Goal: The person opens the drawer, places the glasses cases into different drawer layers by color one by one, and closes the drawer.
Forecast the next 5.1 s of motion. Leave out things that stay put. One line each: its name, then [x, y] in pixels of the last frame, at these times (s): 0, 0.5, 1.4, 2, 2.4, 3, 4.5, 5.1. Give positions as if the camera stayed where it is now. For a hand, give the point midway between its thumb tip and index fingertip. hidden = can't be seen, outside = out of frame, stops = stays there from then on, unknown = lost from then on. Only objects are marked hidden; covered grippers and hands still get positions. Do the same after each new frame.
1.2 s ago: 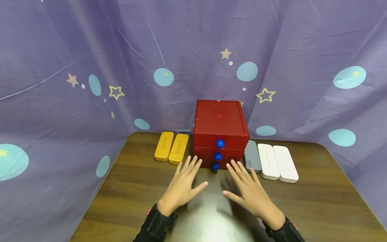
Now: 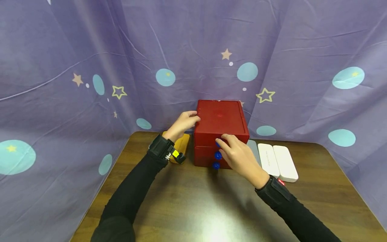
red drawer with blue knob: [221, 141] [221, 141] [221, 140] [222, 148] [223, 153] [223, 158] [224, 164] [224, 164]
right hand: [222, 146] [221, 146] [221, 143] [221, 153] [222, 160] [222, 165] [246, 144] [279, 132]

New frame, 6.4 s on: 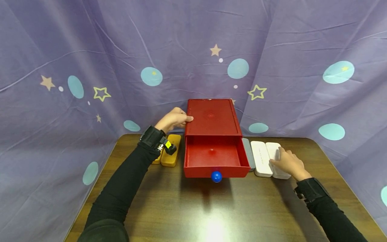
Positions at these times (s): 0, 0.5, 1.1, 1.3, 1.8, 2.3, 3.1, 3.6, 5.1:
white glasses case: [278, 160] [278, 161] [278, 160] [279, 160] [279, 160] [279, 160] [286, 163] [290, 158] [274, 107]
right hand: [281, 155] [282, 160] [284, 161] [285, 162] [286, 164] [285, 164] [291, 165] [296, 158] [273, 110]

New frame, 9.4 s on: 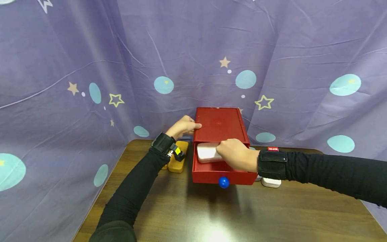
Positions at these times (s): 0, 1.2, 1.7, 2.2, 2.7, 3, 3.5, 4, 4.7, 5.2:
white glasses case: [271, 180] [271, 180] [271, 180] [271, 180] [271, 180] [271, 180] [271, 180] [271, 180] [267, 159] [268, 160]
right hand: [226, 156] [231, 152] [237, 142] [255, 130] [272, 130] [274, 139] [277, 153] [275, 166] [272, 170] [275, 169]

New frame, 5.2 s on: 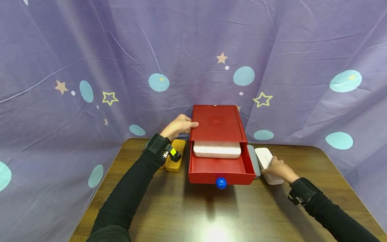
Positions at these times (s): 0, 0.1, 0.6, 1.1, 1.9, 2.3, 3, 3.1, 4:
white glasses case: [268, 166] [268, 166] [270, 166] [271, 165] [278, 168] [286, 164] [290, 136] [289, 132] [277, 110]
right hand: [274, 167] [274, 168] [277, 167] [275, 167] [283, 169] [288, 167] [287, 138] [287, 133] [276, 110]

